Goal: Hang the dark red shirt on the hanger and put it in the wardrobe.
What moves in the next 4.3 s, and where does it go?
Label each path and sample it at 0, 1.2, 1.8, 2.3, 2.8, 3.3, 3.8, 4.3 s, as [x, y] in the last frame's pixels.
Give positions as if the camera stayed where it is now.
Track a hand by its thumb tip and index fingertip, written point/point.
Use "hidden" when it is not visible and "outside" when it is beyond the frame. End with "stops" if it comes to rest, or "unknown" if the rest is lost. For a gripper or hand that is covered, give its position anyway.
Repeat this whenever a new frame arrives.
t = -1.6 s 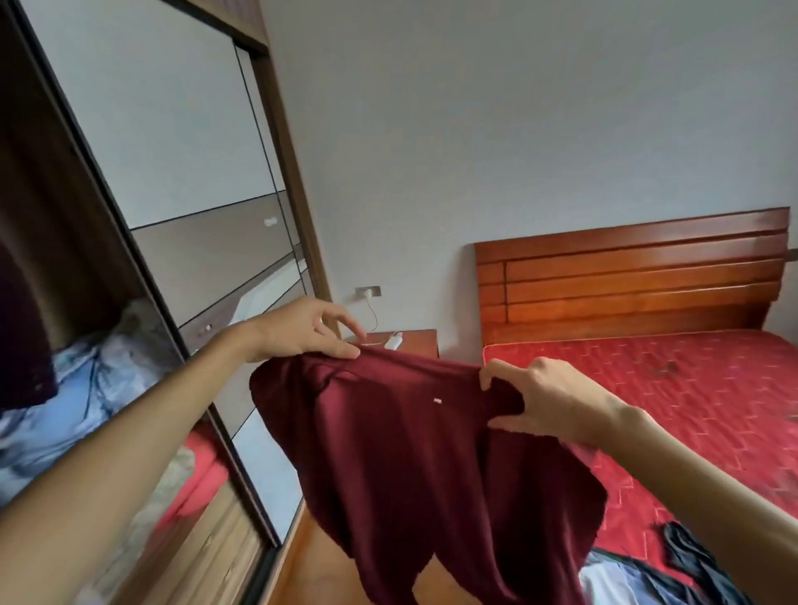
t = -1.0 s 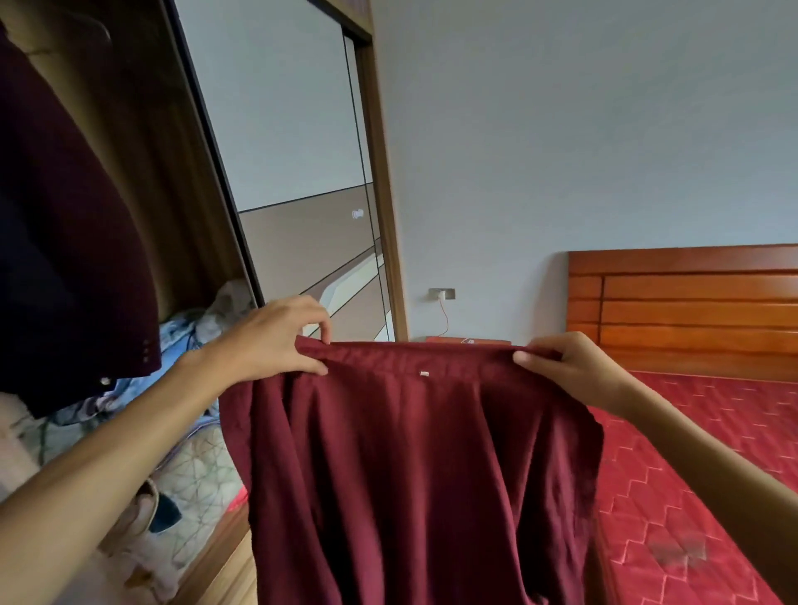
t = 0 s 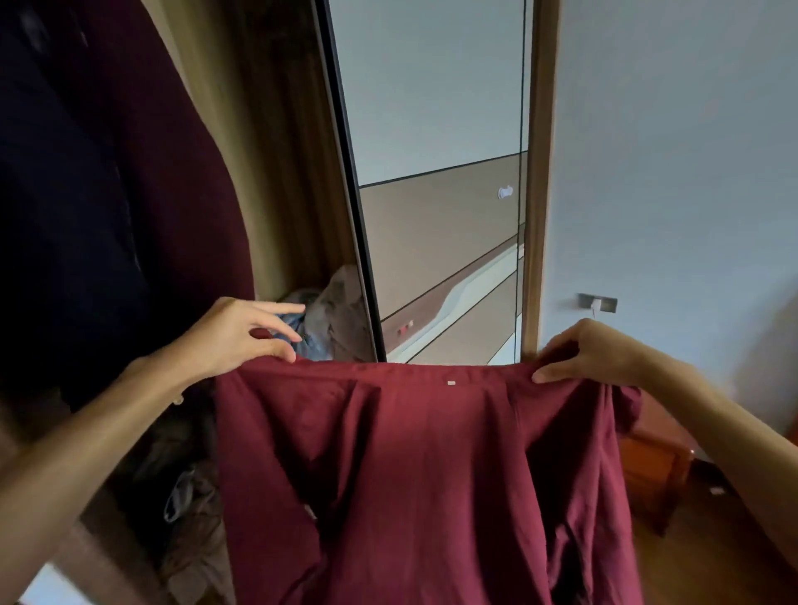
dark red shirt: [430, 486] [354, 319] [272, 248] [207, 195] [189, 173] [184, 169] [233, 243] [366, 410]
purple wire hanger: hidden outside outside outside outside outside [215, 76] [370, 264]
left hand: [294, 360]/[301, 343] [290, 211]/[287, 226] [193, 124]/[207, 122] [125, 56]/[135, 50] [111, 53]/[121, 54] [111, 55]/[127, 64] [188, 164]/[203, 157] [355, 292]/[362, 295]
right hand: [534, 383]/[531, 367] [335, 199]/[338, 207] [241, 86]/[232, 120] outside outside outside [271, 98]/[263, 134] [424, 340]/[435, 378]

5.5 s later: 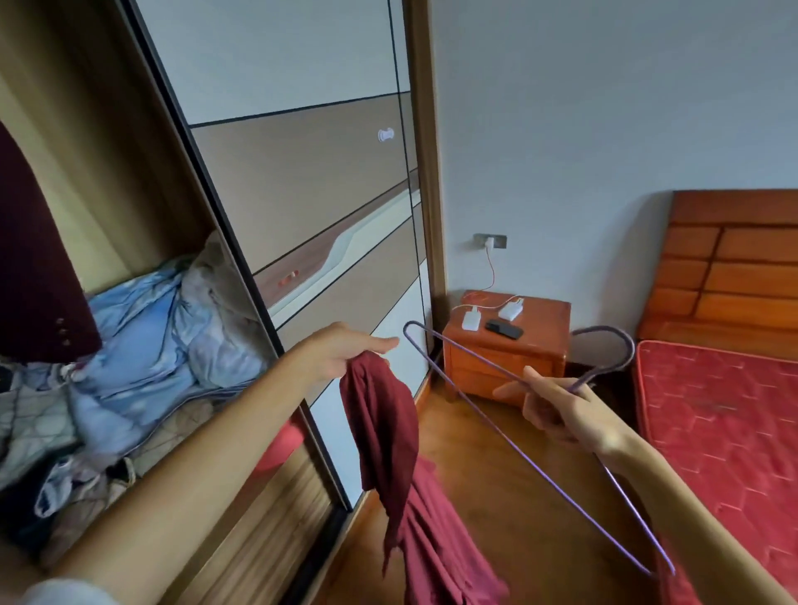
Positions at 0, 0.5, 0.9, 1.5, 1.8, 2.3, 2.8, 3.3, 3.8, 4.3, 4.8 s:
dark red shirt: [405, 480] [411, 482] [425, 466] [449, 470] [431, 436] [375, 402] [341, 422] [377, 414] [353, 328] [224, 197] [107, 115]
purple wire hanger: [549, 430] [557, 485] [521, 477] [465, 409] [452, 378] [434, 332] [347, 336] [371, 312] [272, 216] [174, 51] outside
left hand: [396, 346]/[386, 352] [397, 367]/[388, 367] [421, 356]/[422, 364] [440, 372]/[441, 375] [435, 335]/[427, 333] [385, 289]/[381, 288] [300, 317]/[300, 315] [359, 310]/[359, 321] [300, 226]/[299, 222] [205, 82]/[179, 52] [37, 46]/outside
right hand: [527, 361]/[503, 399] [535, 422]/[508, 455] [501, 434]/[481, 464] [484, 365]/[489, 396] [493, 360]/[501, 357] [445, 427]/[446, 419] [459, 335]/[460, 342] [385, 307]/[372, 314] [371, 226]/[376, 214] [257, 109]/[278, 151] outside/[66, 10]

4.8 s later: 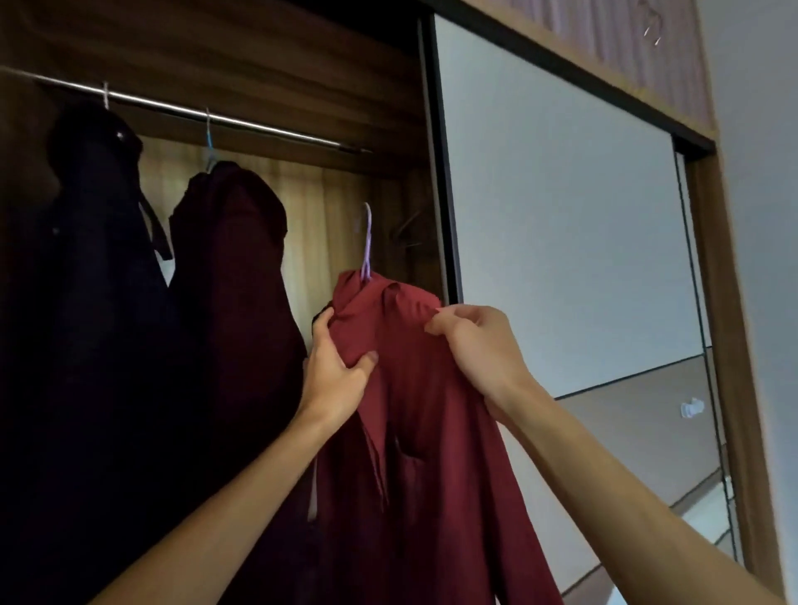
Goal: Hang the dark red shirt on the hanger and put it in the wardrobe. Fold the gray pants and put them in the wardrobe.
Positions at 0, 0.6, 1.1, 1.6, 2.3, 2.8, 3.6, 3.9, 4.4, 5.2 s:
dark red shirt: [418, 449] [369, 328] [343, 299] [342, 321] [308, 362] [328, 415] hidden hidden hidden hidden
purple wire hanger: [367, 287] [335, 188] [306, 187] [300, 204] [262, 201] hidden hidden hidden hidden hidden
left hand: [377, 353]/[335, 307] [344, 261]/[310, 222] [310, 258]/[293, 225] [309, 275]/[295, 251] [370, 363]/[370, 341] [629, 565]/[635, 551] unknown
right hand: [428, 327]/[420, 339] [363, 184]/[361, 191] [330, 174]/[334, 169] [337, 194]/[344, 193] [400, 348]/[405, 336] outside unknown

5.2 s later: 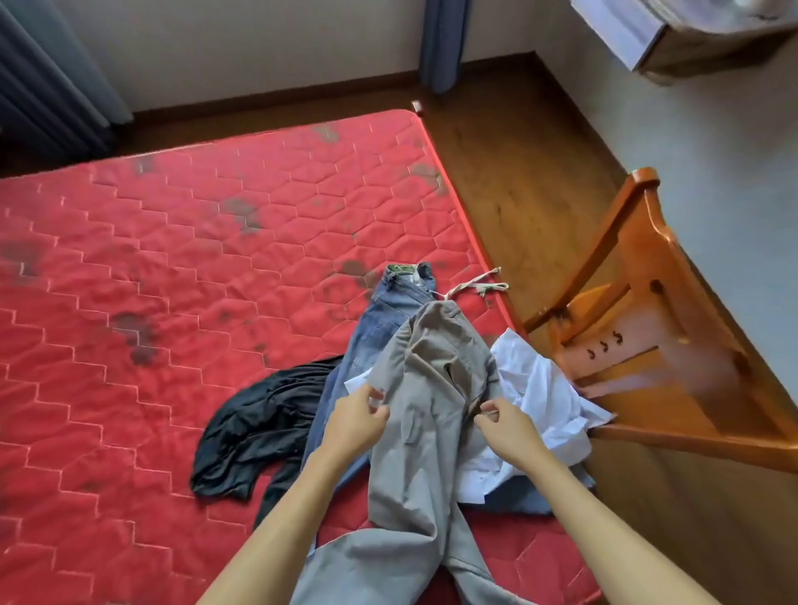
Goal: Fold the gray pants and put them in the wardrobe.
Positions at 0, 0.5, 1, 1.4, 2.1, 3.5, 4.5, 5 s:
gray pants: [418, 455] [420, 435] [403, 453] [401, 489] [314, 491] outside hidden hidden
left hand: [384, 408]/[385, 400] [407, 415]/[380, 397] [444, 386]/[407, 349] [401, 389]/[387, 390] unknown
right hand: [481, 420]/[480, 416] [436, 406]/[465, 412] [393, 436]/[388, 424] [451, 480]/[433, 448] [466, 408]/[435, 349] [342, 487]/[169, 360] unknown

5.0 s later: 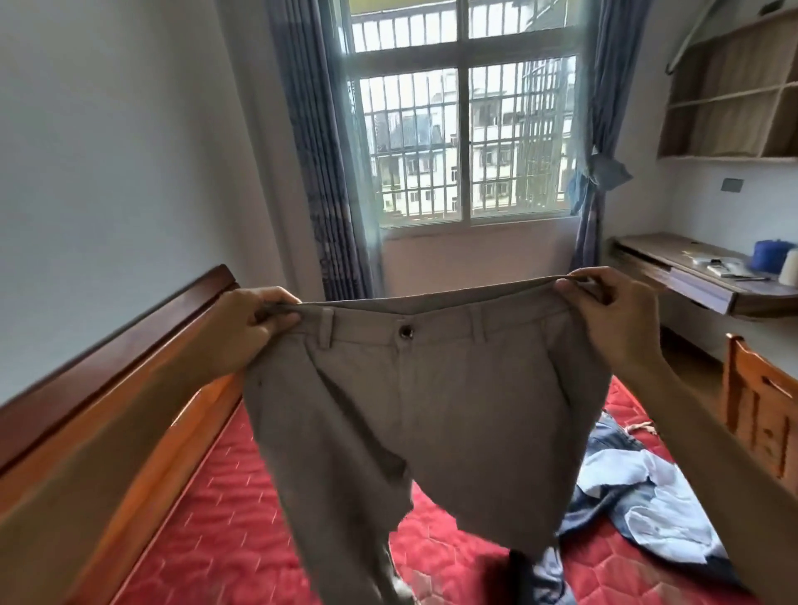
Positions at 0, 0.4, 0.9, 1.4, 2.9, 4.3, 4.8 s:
gray pants: [418, 437] [354, 491] [348, 486] [365, 541] [352, 553] outside [329, 592]
left hand: [295, 319]/[310, 317] [214, 351]/[220, 345] [266, 385]/[269, 383] [307, 435]/[304, 429] outside outside outside
right hand: [556, 284]/[564, 279] [431, 317]/[439, 313] [365, 362]/[367, 361] [382, 421]/[384, 417] outside outside outside

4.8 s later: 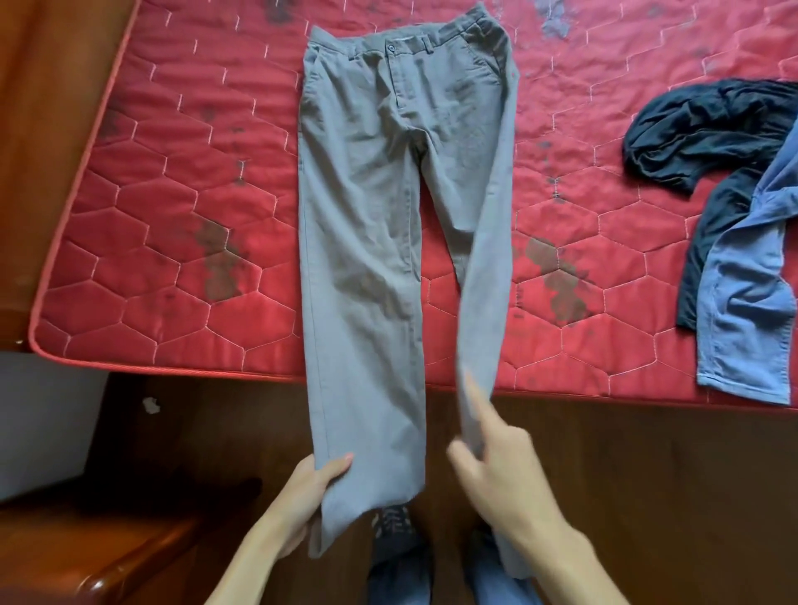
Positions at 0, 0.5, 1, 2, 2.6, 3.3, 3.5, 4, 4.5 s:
gray pants: [393, 250] [381, 253] [382, 260] [382, 241] [382, 241] [375, 180] [374, 169] [366, 205] [365, 209]
left hand: [356, 458]/[362, 449] [345, 446]/[350, 468] [331, 454]/[350, 451] [335, 459]/[315, 425] [419, 183]/[425, 171] outside/[421, 31] [366, 7]/[369, 20] [318, 82]/[322, 79] [312, 71]/[318, 74]
right hand: [455, 448]/[458, 362] [311, 509]/[308, 451] [391, 438]/[386, 479] [429, 452]/[436, 435] [475, 191]/[478, 195] [402, 44]/[400, 11] [335, 34]/[336, 24] [401, 99]/[404, 121] [415, 126]/[396, 138]

